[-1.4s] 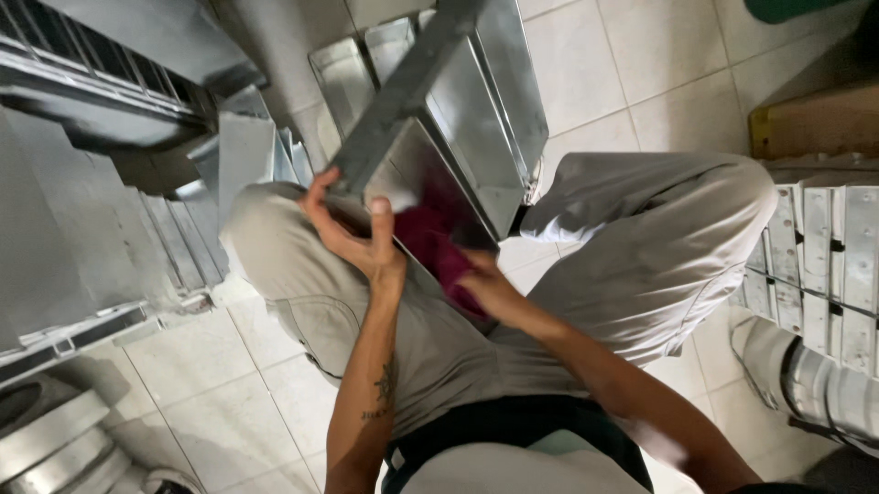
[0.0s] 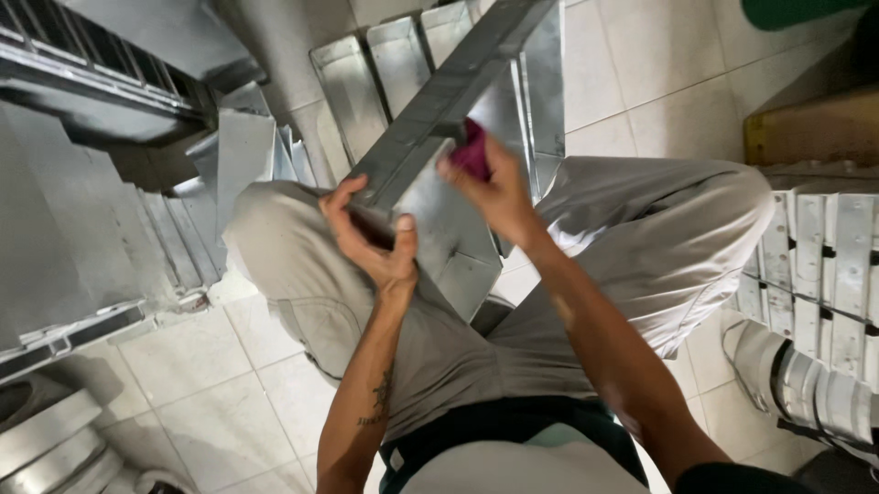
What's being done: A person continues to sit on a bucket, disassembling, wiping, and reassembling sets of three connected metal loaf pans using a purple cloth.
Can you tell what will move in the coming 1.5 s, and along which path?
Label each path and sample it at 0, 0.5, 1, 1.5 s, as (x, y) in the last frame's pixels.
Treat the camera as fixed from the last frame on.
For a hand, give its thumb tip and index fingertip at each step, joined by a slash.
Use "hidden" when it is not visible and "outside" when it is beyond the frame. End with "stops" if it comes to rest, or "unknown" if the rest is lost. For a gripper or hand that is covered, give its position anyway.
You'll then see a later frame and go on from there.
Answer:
set of three connected metal loaf pans: (467, 151) (470, 154) (485, 137) (519, 129)
purple cloth: (471, 151) (479, 157) (497, 215) (519, 172)
left hand: (416, 228)/(363, 190) (427, 233)/(373, 190) (394, 224)/(350, 178) (433, 161)/(364, 58)
right hand: (443, 179)/(460, 180) (446, 190)/(466, 189) (475, 228)/(499, 241) (516, 216)/(505, 197)

